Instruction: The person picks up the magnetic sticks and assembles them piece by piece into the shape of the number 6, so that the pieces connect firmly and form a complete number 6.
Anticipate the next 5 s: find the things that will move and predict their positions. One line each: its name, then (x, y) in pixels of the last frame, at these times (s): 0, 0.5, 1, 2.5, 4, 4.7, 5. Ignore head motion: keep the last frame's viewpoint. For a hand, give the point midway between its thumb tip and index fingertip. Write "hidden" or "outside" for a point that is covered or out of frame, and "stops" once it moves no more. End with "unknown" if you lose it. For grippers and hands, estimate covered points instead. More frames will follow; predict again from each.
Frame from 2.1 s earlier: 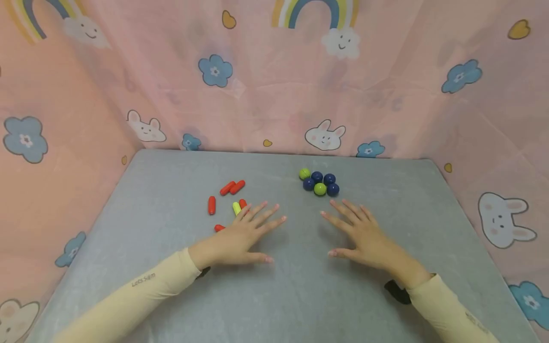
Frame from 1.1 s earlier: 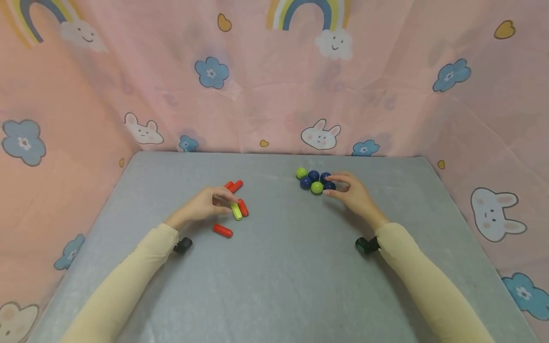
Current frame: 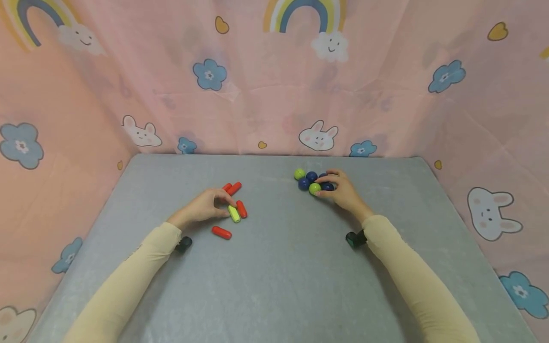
lime green magnetic stick: (234, 213) (234, 214) (234, 214) (281, 195) (295, 201) stops
lime green ball: (315, 189) (314, 189) (315, 190) (315, 198) (310, 201) stops
left hand: (242, 211) (242, 213) (242, 214) (286, 196) (300, 202) stops
right hand: (323, 187) (323, 188) (323, 189) (321, 198) (317, 201) stops

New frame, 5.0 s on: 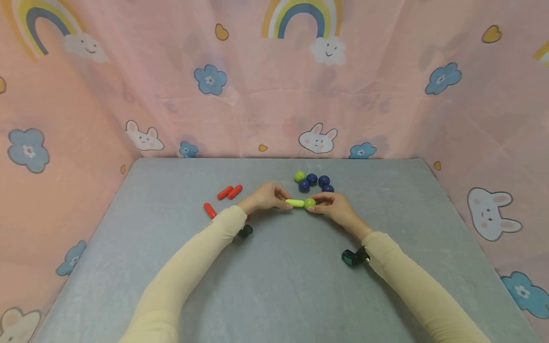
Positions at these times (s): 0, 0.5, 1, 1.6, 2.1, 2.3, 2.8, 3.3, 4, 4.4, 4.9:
lime green ball: (299, 177) (299, 177) (299, 177) (299, 176) (297, 175) (291, 173) (281, 181) (276, 203) stops
left hand: (299, 202) (299, 174) (303, 173) (308, 175) (305, 175) (299, 172) (290, 181) (284, 203) stops

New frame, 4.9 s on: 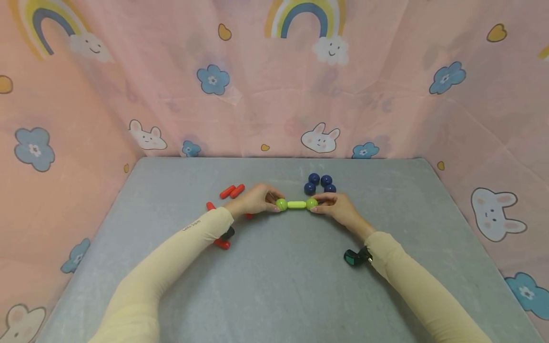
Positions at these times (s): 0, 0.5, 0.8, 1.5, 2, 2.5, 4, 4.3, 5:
red magnetic stick: (211, 207) (211, 207) (211, 207) (211, 207) (212, 210) (213, 210) (252, 209) (270, 214) (283, 221)
left hand: (290, 205) (280, 193) (264, 188) (220, 201) (221, 207) (222, 207) (260, 206) (279, 212) (290, 219)

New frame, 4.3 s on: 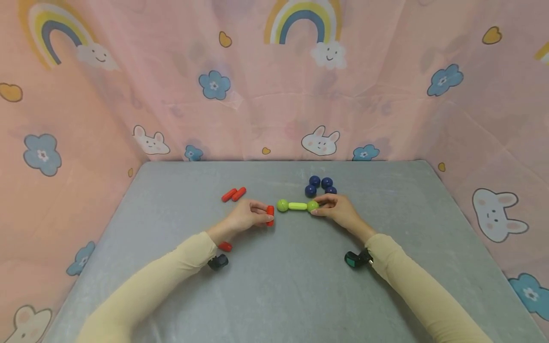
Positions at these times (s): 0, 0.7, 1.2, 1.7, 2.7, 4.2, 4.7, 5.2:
red magnetic stick: (270, 215) (282, 222) stops
left hand: (279, 214) (290, 221) stops
right hand: (319, 206) (319, 207) (319, 207) (319, 207) (319, 207) (319, 207) (324, 204) (343, 190)

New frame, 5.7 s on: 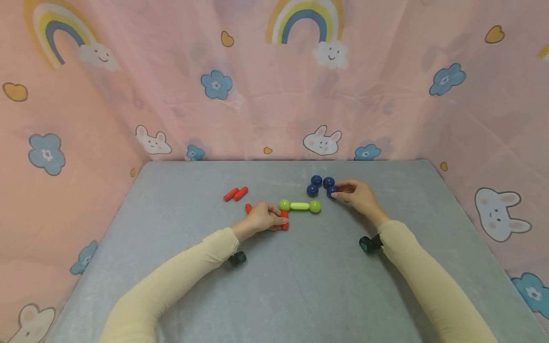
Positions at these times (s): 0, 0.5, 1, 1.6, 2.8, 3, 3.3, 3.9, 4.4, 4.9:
dark blue ball: (333, 192) (333, 192) (336, 196) (320, 222) (289, 235) stops
right hand: (341, 190) (341, 190) (344, 194) (327, 220) (297, 233) stops

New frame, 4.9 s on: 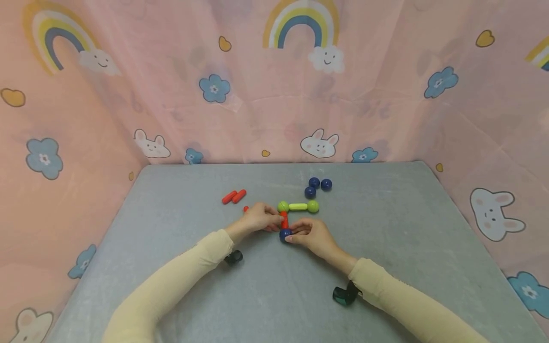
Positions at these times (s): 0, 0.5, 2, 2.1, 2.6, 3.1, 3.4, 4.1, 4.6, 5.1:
red magnetic stick: (246, 210) (246, 210) (266, 229) (270, 233) (281, 253) (286, 253) stops
left hand: (290, 218) (262, 205) (275, 226) (278, 229) (290, 250) (294, 251) stops

